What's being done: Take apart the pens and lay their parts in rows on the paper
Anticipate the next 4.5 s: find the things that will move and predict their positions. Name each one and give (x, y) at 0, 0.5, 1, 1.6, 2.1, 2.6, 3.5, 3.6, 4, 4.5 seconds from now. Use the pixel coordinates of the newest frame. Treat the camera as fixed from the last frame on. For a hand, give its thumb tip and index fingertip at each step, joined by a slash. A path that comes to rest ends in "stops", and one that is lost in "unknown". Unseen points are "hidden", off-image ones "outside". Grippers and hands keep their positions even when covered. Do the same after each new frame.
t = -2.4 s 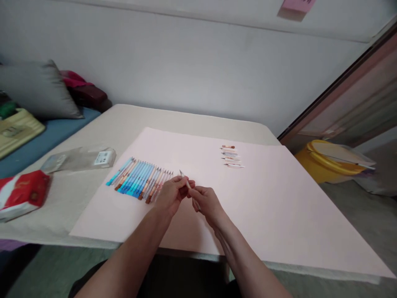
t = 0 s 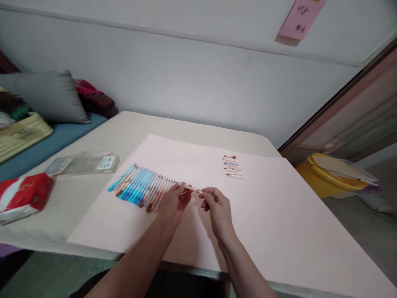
pink pen: (193, 190) (196, 190) (195, 189) (195, 190) (195, 189) (195, 189) (199, 190) (200, 190) (197, 191) (212, 189)
left hand: (185, 185)/(184, 185) (185, 184)/(184, 184) (185, 185)/(185, 184) (184, 185)/(183, 185) (185, 185)/(183, 185) (184, 185)/(183, 185) (184, 185)/(182, 184) (183, 185)/(182, 183) (183, 184)/(182, 184) (177, 181)/(177, 181)
right hand: (205, 190)/(203, 193) (202, 192)/(203, 191) (205, 190)/(204, 194) (204, 192)/(204, 193) (205, 190)/(205, 193) (206, 191)/(206, 193) (208, 190)/(208, 191) (210, 190)/(209, 191) (205, 194)/(207, 196) (212, 193)/(216, 191)

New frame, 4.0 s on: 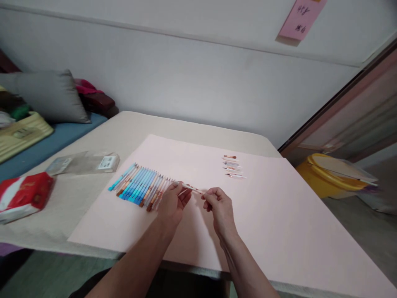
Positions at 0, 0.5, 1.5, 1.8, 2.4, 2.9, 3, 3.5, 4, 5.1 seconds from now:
pink pen: (197, 190) (212, 189) (209, 191) (210, 190) (213, 192) (206, 192) (206, 192) (203, 195) stops
white pen refill: hidden (188, 188) (197, 190) (199, 190) (200, 183) (193, 189) (193, 189) (193, 194) (200, 203) (200, 196)
left hand: (183, 183)/(183, 184) (178, 180)/(177, 181) (183, 184)/(182, 184) (182, 184)/(181, 183) (188, 187)/(187, 186) (193, 191)/(191, 189) (192, 190)/(191, 189) (191, 191)/(188, 193) (200, 199)/(196, 201) (204, 197)/(203, 195)
right hand: (205, 194)/(207, 195) (212, 192)/(216, 191) (207, 195)/(207, 197) (213, 193)/(213, 193) (215, 189)/(215, 190) (206, 195)/(205, 197) (206, 196)/(205, 198) (204, 200)/(205, 203) (207, 200)/(202, 196) (205, 200)/(203, 192)

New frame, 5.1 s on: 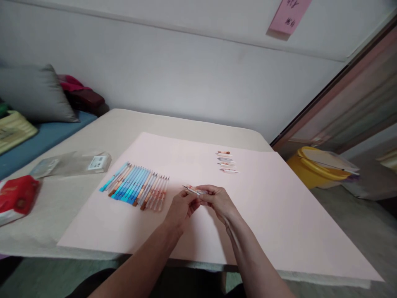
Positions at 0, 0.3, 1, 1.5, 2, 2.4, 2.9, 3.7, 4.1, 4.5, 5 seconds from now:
pink pen: (196, 191) (209, 186) (234, 176) stops
white pen refill: (194, 192) (208, 188) (234, 179) (231, 180) (229, 178) (234, 180) stops
pink pen: (163, 194) (163, 194) (163, 194) (163, 194) (163, 194) (163, 194) (163, 194) (163, 194) (163, 194) (176, 197) (185, 184)
left hand: (198, 193)/(197, 192) (196, 195)/(195, 192) (195, 191)/(195, 189) (195, 192)/(195, 189) (194, 191)/(192, 188) (192, 190)/(191, 187) (192, 190)/(191, 187) (204, 206)/(204, 206) (165, 193)/(166, 194) (173, 192)/(170, 194) (184, 193)/(182, 197)
right hand: (199, 196)/(197, 188) (215, 191)/(213, 184) (239, 179)/(234, 176) (239, 180)/(231, 177) (238, 179)/(229, 177) (240, 181)/(239, 172) (239, 183)/(244, 174) (214, 183)/(218, 171) (204, 194)/(207, 183) (206, 196)/(208, 185) (203, 198)/(199, 191)

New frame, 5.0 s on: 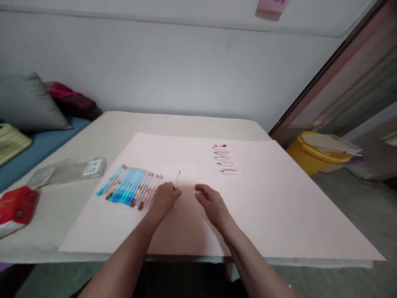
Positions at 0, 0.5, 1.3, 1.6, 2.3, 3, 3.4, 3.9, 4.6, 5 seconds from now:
pink pen: (177, 182) (184, 188) (183, 192) stops
left hand: (179, 191)/(178, 195) (182, 179)/(185, 178) (183, 181)/(183, 183) stops
right hand: (197, 194)/(194, 187) (194, 194)/(190, 201) (194, 190)/(187, 202) (193, 196)/(193, 197) (193, 195)/(193, 199) (194, 190)/(190, 200) (192, 194)/(192, 198) (193, 193)/(194, 197) (194, 191)/(192, 198) (195, 189)/(191, 198)

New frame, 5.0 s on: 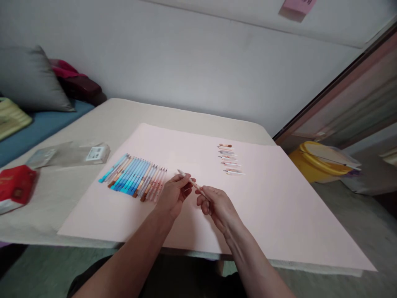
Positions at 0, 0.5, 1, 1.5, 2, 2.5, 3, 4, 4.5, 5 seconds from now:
pink pen: (195, 185) (197, 185) (197, 185) (202, 185) (216, 180) (206, 185) (219, 180) (209, 184) stops
white pen refill: hidden hidden hidden hidden (190, 181) (198, 186) (204, 183) (199, 184) (198, 185) (201, 191)
left hand: (190, 176)/(190, 176) (190, 176)/(189, 176) (189, 176)/(189, 175) (185, 174)/(185, 175) (179, 172)/(179, 174) (192, 180)/(192, 180) (185, 177)/(184, 176) (201, 187)/(198, 185) (201, 187)/(200, 186) (201, 187)/(200, 189)
right hand: (203, 185)/(198, 193) (205, 183)/(200, 193) (205, 185)/(202, 191) (208, 187)/(208, 186) (217, 183)/(216, 181) (204, 189)/(207, 190) (217, 186)/(221, 185) (208, 189)/(211, 190) (209, 193)/(210, 193) (208, 186)/(204, 191)

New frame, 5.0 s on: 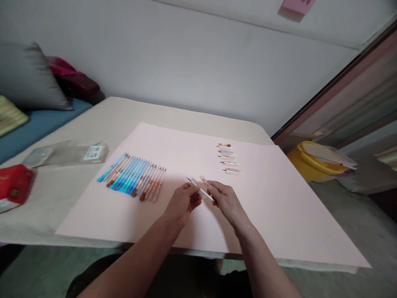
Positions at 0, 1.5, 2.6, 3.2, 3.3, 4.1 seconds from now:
pink pen: (207, 184) (208, 185) (236, 177) (232, 178) (232, 178) (231, 175)
white pen refill: (201, 190) (205, 186) (235, 180) (231, 181) stops
left hand: (201, 186)/(199, 188) (199, 188)/(196, 185) (194, 181)/(191, 178) stops
right hand: (208, 185)/(204, 190) (214, 192)/(206, 183) (241, 182)/(235, 178) (239, 184)/(234, 178) (237, 183)/(233, 178) (239, 181)/(233, 178)

